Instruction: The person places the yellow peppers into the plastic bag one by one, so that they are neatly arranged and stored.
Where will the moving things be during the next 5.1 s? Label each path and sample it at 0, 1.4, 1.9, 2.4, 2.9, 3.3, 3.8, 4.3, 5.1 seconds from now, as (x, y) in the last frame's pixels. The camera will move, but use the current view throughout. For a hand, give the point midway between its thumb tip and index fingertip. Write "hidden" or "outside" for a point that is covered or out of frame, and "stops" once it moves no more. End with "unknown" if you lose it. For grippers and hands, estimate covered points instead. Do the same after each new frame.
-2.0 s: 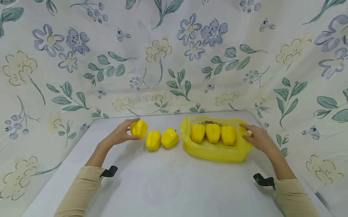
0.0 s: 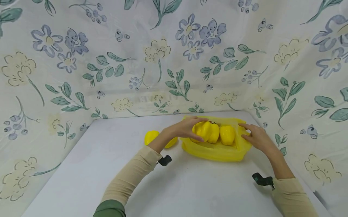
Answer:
yellow bell pepper: (203, 131) (230, 141) (233, 142) (233, 143) (230, 146) stops
left hand: (202, 131) (229, 142) (233, 143) (233, 144) (228, 143) (212, 134) (177, 127) (155, 131) (149, 137)

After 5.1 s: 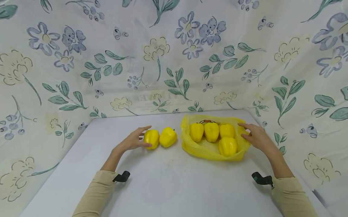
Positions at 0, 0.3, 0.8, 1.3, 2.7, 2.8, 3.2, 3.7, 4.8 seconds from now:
yellow bell pepper: (152, 139) (152, 138) (152, 138) (151, 138) (169, 119) (173, 119) (186, 118) (200, 126) (211, 137)
left hand: (148, 136) (148, 137) (148, 138) (148, 137) (165, 120) (169, 119) (183, 119) (196, 126) (209, 139)

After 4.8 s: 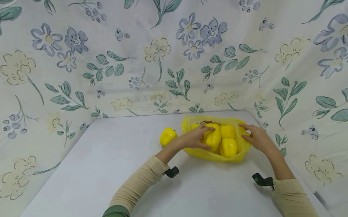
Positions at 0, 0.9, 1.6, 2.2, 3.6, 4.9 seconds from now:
yellow bell pepper: (212, 138) (214, 143) (212, 146) stops
left hand: (210, 139) (211, 143) (201, 133) (167, 127) (164, 137) (164, 132)

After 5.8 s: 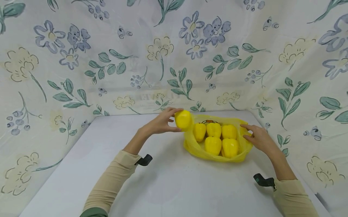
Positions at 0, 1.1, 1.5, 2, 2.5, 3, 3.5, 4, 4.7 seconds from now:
yellow bell pepper: (184, 121) (206, 125) (204, 131) (201, 136) (199, 137) (198, 137) (198, 138) (198, 139) (198, 141)
left hand: (179, 120) (201, 126) (199, 131) (197, 135) (195, 136) (194, 137) (194, 135) (193, 135) (192, 138)

